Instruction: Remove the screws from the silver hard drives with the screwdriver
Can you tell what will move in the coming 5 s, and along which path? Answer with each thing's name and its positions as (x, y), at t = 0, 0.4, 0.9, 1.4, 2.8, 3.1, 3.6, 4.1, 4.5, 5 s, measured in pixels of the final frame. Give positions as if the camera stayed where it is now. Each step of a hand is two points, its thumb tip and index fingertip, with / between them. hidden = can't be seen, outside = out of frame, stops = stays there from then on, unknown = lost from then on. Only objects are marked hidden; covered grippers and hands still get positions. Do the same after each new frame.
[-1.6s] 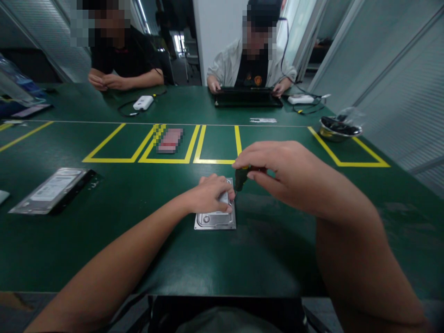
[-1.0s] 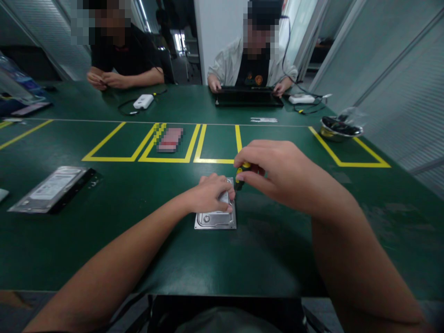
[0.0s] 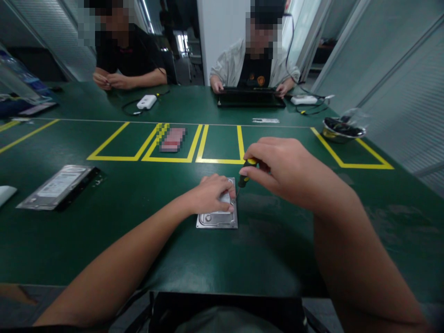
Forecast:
left hand: (233, 209)/(232, 198) (229, 208)/(226, 200) (219, 210)/(219, 206) stops
right hand: (245, 169)/(250, 168) (249, 171)/(242, 172) (249, 173)/(245, 178) (249, 169)/(242, 169) (246, 170)/(241, 170) (247, 167)/(241, 167) (246, 166)/(242, 168) (246, 168)/(241, 170) (247, 167)/(240, 169) (254, 168)/(236, 173)

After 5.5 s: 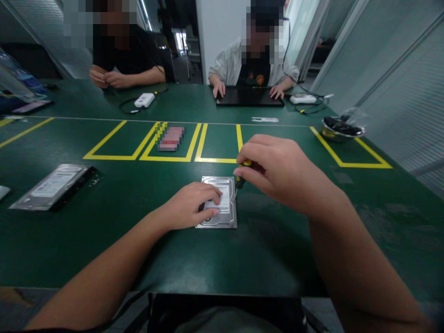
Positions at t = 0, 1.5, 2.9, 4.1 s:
black and yellow screwdriver: (241, 179) (256, 163) (257, 182) (261, 194)
left hand: (218, 213)/(219, 206) (217, 213)/(219, 207) (218, 211)/(219, 207) (200, 191)/(206, 186)
right hand: (239, 169)/(242, 170) (256, 164)/(256, 159) (256, 195)/(260, 192) (217, 230)/(219, 213)

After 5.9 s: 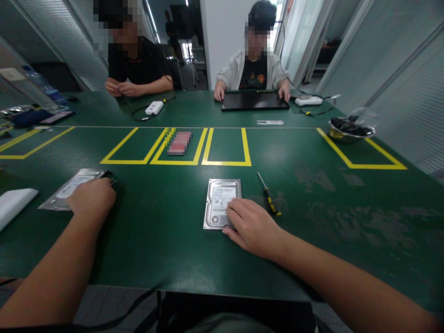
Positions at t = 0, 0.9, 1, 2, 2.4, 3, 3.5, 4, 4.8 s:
small silver screw: hidden hidden hidden hidden hidden hidden (205, 196) (206, 208) (206, 227)
left hand: (115, 189)/(113, 188) (117, 185)/(109, 184) (117, 185)/(109, 184) (116, 175)/(113, 178) (171, 169)/(170, 171) (201, 190)/(201, 189) (204, 197)/(204, 195) (204, 208)/(205, 210) (204, 228)/(206, 230)

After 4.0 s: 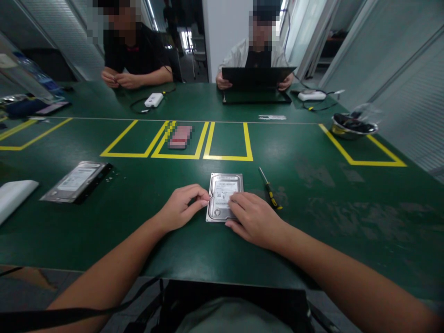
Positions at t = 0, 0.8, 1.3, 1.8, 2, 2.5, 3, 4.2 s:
black and yellow screwdriver: (269, 189) (269, 189) (269, 189) (269, 189) (269, 189) (267, 184) (264, 184) (265, 163)
small silver screw: (209, 202) (209, 220) stops
left hand: (207, 202)/(207, 203) (207, 220)/(209, 222) (207, 222)/(210, 222) (207, 222)/(209, 223) stops
right hand: (228, 224)/(229, 208) (228, 224)/(228, 210) (228, 224)/(229, 210) (228, 224)/(228, 210) (227, 225)/(229, 209) (270, 193)/(273, 191) (276, 199)/(268, 193) (278, 155)/(277, 148)

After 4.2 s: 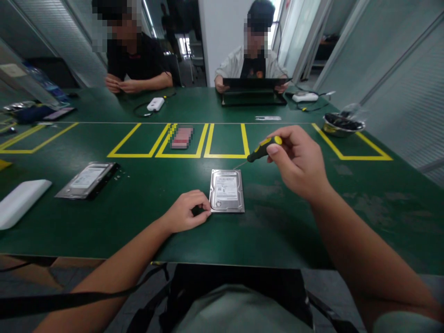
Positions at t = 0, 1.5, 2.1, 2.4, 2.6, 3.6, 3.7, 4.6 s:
black and yellow screwdriver: (258, 153) (208, 189) (207, 186) (207, 185) (207, 185) (221, 187) (221, 187) (207, 191)
right hand: (269, 146)/(268, 142) (205, 193)/(204, 180) (202, 193)/(202, 181) (205, 192)/(203, 183) (206, 191)/(205, 182) (216, 178)/(231, 171) (216, 179)/(231, 172) (213, 194)/(200, 187)

